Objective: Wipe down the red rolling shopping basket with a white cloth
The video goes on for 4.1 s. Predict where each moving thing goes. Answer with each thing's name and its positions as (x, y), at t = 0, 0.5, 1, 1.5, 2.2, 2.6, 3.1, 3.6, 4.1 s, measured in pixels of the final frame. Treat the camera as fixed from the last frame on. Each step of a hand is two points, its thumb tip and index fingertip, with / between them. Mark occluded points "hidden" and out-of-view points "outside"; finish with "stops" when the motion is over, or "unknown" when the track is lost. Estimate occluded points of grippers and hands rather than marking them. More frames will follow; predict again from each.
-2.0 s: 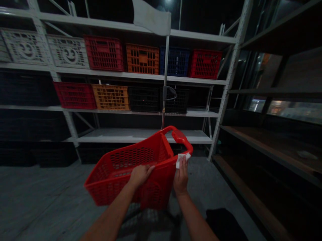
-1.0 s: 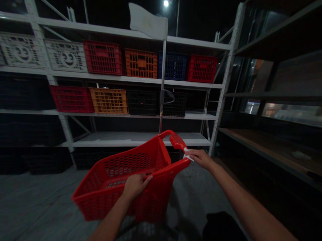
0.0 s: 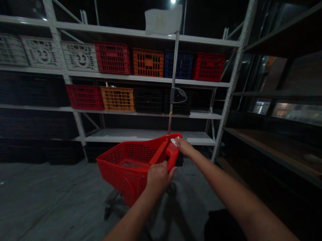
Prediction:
red rolling shopping basket: (139, 166) (141, 163) (141, 164) (144, 164) (149, 163) (151, 163) (149, 163) stops
white cloth: (175, 142) (173, 144) (172, 142) (154, 164) (157, 159) (156, 155) (174, 144) (173, 147) (175, 150)
left hand: (176, 168)/(167, 168) (166, 173)/(160, 171) (161, 177)/(156, 174) (154, 178)/(150, 175) (151, 177)/(148, 172) (149, 176)/(147, 171) (138, 171)/(136, 168) (124, 166)/(125, 165) (141, 155)/(131, 164)
right hand: (175, 143)/(172, 140) (174, 147)/(172, 145) (172, 140)/(173, 144) (151, 162)/(154, 167) (155, 163)/(155, 164) (158, 154)/(159, 156) (175, 141)/(176, 144) (179, 146)/(174, 147) (167, 151)/(163, 149)

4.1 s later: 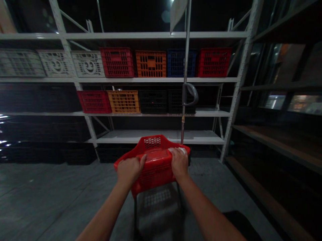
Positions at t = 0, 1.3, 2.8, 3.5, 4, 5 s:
red rolling shopping basket: (153, 163) (155, 161) (158, 156) (160, 148) (163, 151) (158, 152)
white cloth: (180, 150) (176, 156) (185, 150) (175, 155) (189, 145) (158, 114)
left hand: (146, 156)/(138, 164) (142, 153)/(137, 160) (134, 148)/(132, 152) (170, 153)/(169, 155) (159, 154)/(159, 157) (157, 157)/(155, 162)
right hand: (172, 151)/(168, 149) (182, 165)/(176, 163) (186, 152)/(182, 150) (175, 155)/(171, 154) (194, 144)/(191, 143) (156, 109)/(156, 112)

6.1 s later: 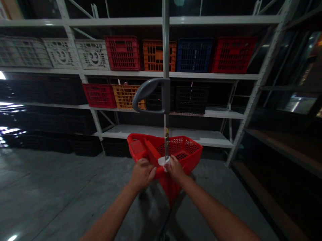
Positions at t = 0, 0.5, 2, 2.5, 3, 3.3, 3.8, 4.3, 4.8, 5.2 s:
red rolling shopping basket: (168, 161) (175, 164) (171, 173) (169, 172) (170, 171) (171, 174) (173, 172) (172, 171) (166, 172) (164, 169)
white cloth: (164, 161) (169, 161) (151, 167) (151, 167) (153, 142) (152, 160) (152, 174) (171, 173) (164, 174) (203, 178)
left hand: (156, 167)/(153, 173) (149, 165)/(151, 165) (146, 171)/(140, 176) (145, 172)/(140, 178) (146, 172)/(142, 178) (148, 171)/(142, 176) (147, 166)/(141, 171) (146, 164)/(140, 167) (136, 163)/(131, 167) (137, 161)/(130, 165)
right hand: (165, 164)/(163, 162) (173, 165)/(168, 156) (155, 170)/(145, 168) (155, 172)/(145, 168) (153, 142)/(150, 142) (154, 163)/(147, 160) (157, 180)/(150, 169) (173, 177)/(170, 169) (165, 180)/(163, 170) (209, 179)/(201, 174)

